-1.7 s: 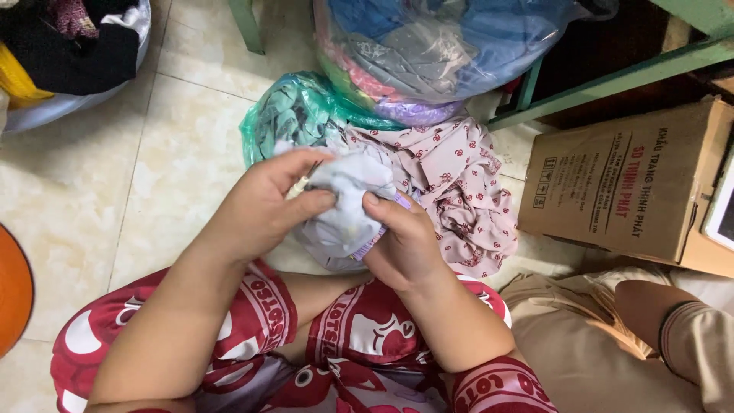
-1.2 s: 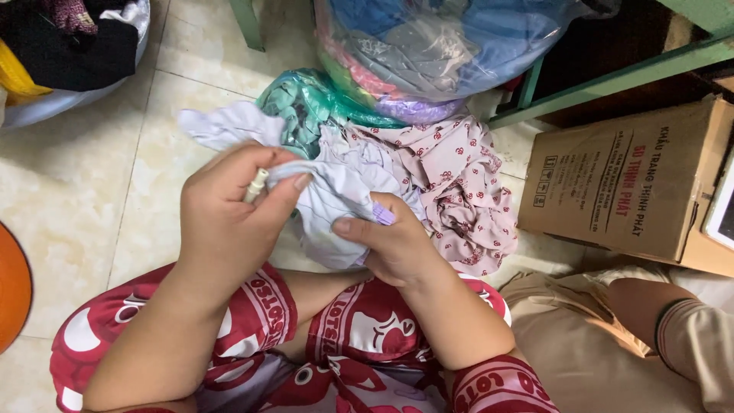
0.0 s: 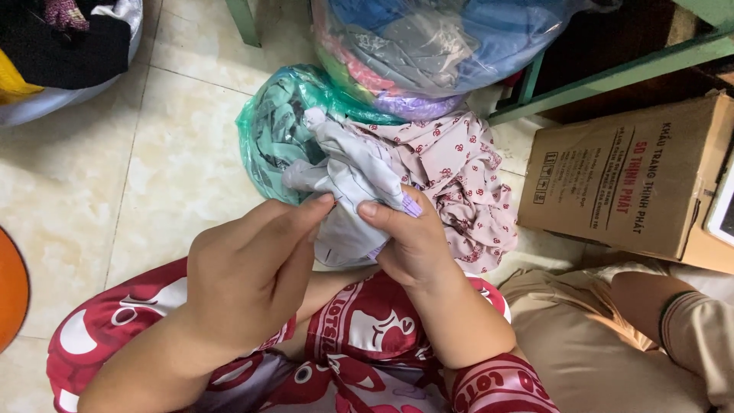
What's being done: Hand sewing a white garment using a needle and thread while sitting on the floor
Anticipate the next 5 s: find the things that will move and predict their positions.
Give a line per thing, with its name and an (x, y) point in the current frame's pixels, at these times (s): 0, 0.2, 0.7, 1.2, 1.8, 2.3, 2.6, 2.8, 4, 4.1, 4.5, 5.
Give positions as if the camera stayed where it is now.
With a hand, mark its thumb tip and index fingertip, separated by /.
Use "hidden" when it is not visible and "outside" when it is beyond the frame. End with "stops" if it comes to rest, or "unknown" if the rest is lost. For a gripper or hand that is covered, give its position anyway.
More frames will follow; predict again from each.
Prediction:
white garment: (353, 189) (353, 189) (351, 190) (353, 191) (348, 188) (351, 192) (352, 186) (352, 186) (346, 186) (341, 184) (339, 195) (330, 194)
left hand: (304, 235)/(328, 199) (305, 234)/(328, 199) (283, 234)/(284, 204) (305, 235)/(329, 200) (316, 231)/(338, 201) (295, 208)/(303, 175) (309, 234)/(322, 199) (311, 231)/(320, 197) (302, 212)/(308, 184) (346, 249)/(363, 227) (290, 209)/(298, 184) (297, 226)/(303, 215)
right hand: (370, 215)/(355, 182) (370, 215)/(357, 182) (370, 212)/(352, 177) (373, 213)/(352, 167) (366, 213)/(347, 184) (379, 199)/(343, 177) (386, 196)/(338, 173) (385, 197)/(338, 177) (363, 219)/(341, 178) (358, 215)/(346, 196) (348, 223)/(330, 196) (334, 223)/(320, 208)

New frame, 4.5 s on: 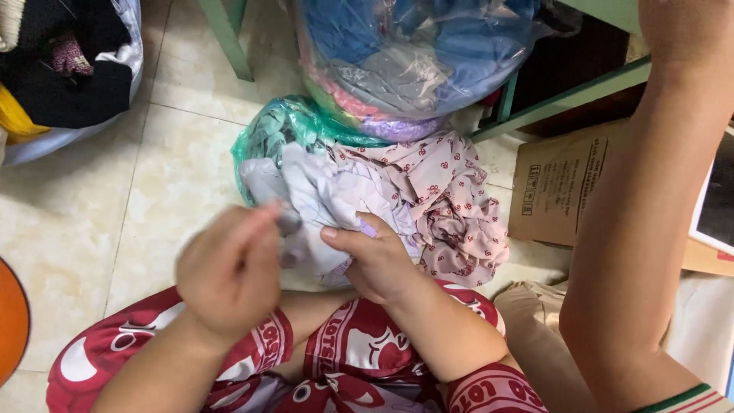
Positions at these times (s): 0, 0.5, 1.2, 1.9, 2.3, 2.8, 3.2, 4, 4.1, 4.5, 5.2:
white garment: (325, 212) (317, 211) (337, 213) (315, 220) (351, 201) (349, 198) (346, 200) (339, 197) (340, 196) (333, 204) (327, 207)
cream-handled seam ripper: hidden hidden (271, 213) (237, 203) (284, 229) hidden hidden hidden (296, 232) (301, 227) (263, 257)
left hand: (274, 225)/(279, 202) (282, 242)/(287, 230) (309, 227)/(305, 220) (272, 190)/(271, 190) (293, 235)/(300, 202) (311, 243)/(318, 212) (308, 240)/(317, 212) (308, 233)/(315, 206) (307, 233)/(309, 205) (315, 225)/(315, 203) (288, 238)/(282, 202)
right hand: (333, 238)/(316, 213) (321, 239)/(308, 225) (329, 245)/(323, 218) (314, 249)/(309, 235) (373, 205)/(347, 162) (372, 208)/(341, 169) (366, 211)/(343, 172) (356, 216)/(343, 182) (361, 214)/(343, 182) (347, 220)/(328, 206) (351, 213)/(329, 194)

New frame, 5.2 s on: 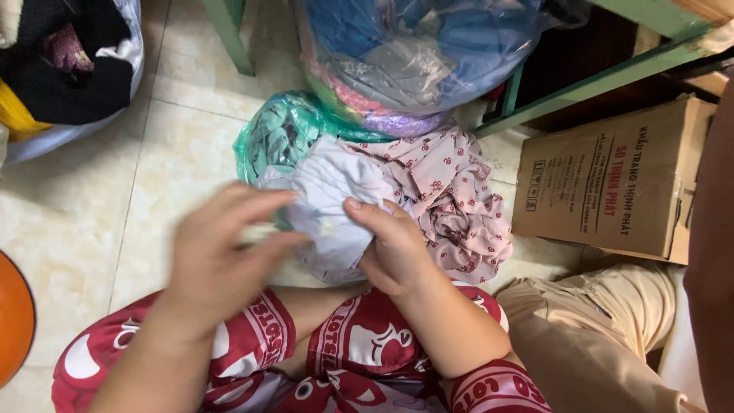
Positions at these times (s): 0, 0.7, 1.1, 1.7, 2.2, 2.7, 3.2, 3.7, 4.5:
cream-handled seam ripper: (266, 254) (222, 289) (273, 205) (255, 210) hidden hidden hidden (278, 253) (164, 230)
left hand: (290, 236)/(285, 199) (273, 304)/(262, 309) (304, 213)/(308, 211) (291, 204)/(286, 190) (306, 238)/(308, 212) (307, 237)/(306, 217) (315, 254)/(316, 234) (299, 254)/(292, 223) (207, 235)/(206, 232)
right hand: (354, 210)/(332, 191) (360, 192)/(341, 180) (354, 205)/(339, 199) (343, 227)/(334, 205) (363, 213)/(344, 178) (360, 219)/(350, 182) (351, 223)/(343, 198) (334, 230)/(320, 208) (356, 211)/(332, 188)

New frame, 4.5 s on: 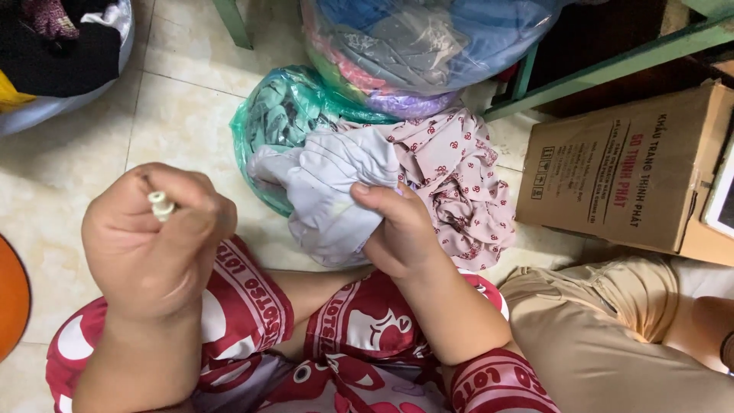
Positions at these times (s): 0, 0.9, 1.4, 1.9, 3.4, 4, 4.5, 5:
white garment: (338, 193) (374, 190) (364, 189) (334, 203) (349, 202) (341, 205) (349, 194) (347, 194)
cream-handled seam ripper: (162, 206) (291, 154) (341, 134) (197, 227) hidden (247, 191) (295, 218) (304, 218)
left hand: (208, 213)/(207, 211) outside (355, 152)/(389, 122) (233, 239)/(237, 219) outside (281, 204)/(287, 195) (287, 231)/(297, 209) (289, 227)/(298, 214)
right hand: (362, 195)/(337, 170) (375, 174)/(372, 184) (384, 185)/(371, 171) (406, 201)/(417, 193) (359, 193)/(365, 194) (384, 208)/(369, 197) (362, 210)/(357, 179) (361, 216)/(357, 190)

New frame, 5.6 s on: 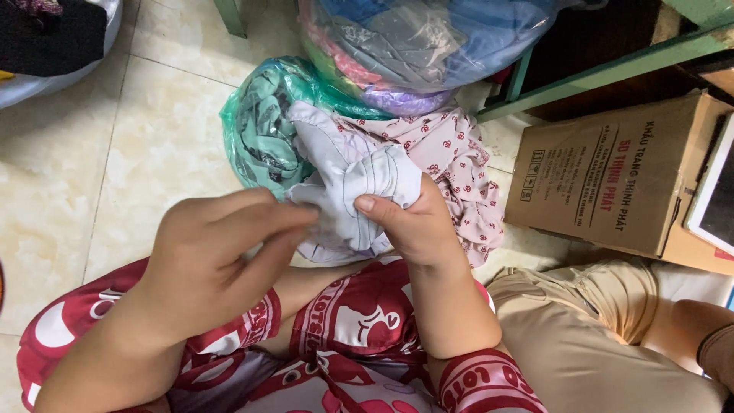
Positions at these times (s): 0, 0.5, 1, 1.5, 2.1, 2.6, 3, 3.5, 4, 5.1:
cream-handled seam ripper: (314, 212) (312, 209) (311, 208) (309, 206) (306, 204) (304, 205) (273, 219) (302, 199) hidden (298, 199)
left hand: (292, 239)/(311, 219) (295, 219)/(311, 206) (297, 218)/(307, 201) (299, 228)/(315, 213) (295, 215)/(306, 197) (295, 218)/(306, 199) (302, 218)/(312, 202) (295, 214)/(303, 195) (296, 239)/(312, 224) (290, 213)/(298, 194)
right hand: (366, 207)/(366, 180) (363, 212)/(362, 187) (364, 212)/(364, 185) (361, 215)/(358, 192) (364, 212)/(360, 179) stops

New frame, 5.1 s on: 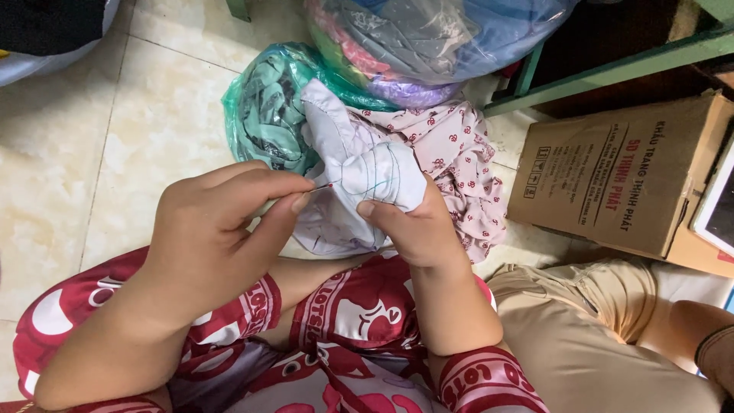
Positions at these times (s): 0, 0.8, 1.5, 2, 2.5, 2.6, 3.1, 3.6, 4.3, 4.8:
white garment: (358, 178) (357, 179) (355, 181) (357, 180) (355, 180) (355, 180) (353, 180) (354, 180) (347, 183) (339, 186)
cream-handled seam ripper: (307, 192) (304, 194) (263, 243) (300, 193) (267, 214) (260, 218) (270, 210) (279, 196) (238, 273) (273, 169)
left hand: (299, 206)/(308, 186) (299, 206)/(308, 186) (300, 243)/(329, 227) (298, 203)/(306, 186) (293, 258)/(322, 243) (298, 218)/(309, 196) (301, 211)/(313, 192) (293, 202)/(301, 185) (276, 312)/(292, 302) (302, 180)/(305, 178)
right hand: (370, 213)/(367, 174) (369, 213)/(365, 175) (368, 214)/(362, 179) (370, 214)/(365, 176) (369, 216)/(362, 179) (368, 218)/(362, 177) (364, 219)/(357, 182) (367, 217)/(358, 181) (359, 221)/(348, 182) (337, 237)/(320, 198)

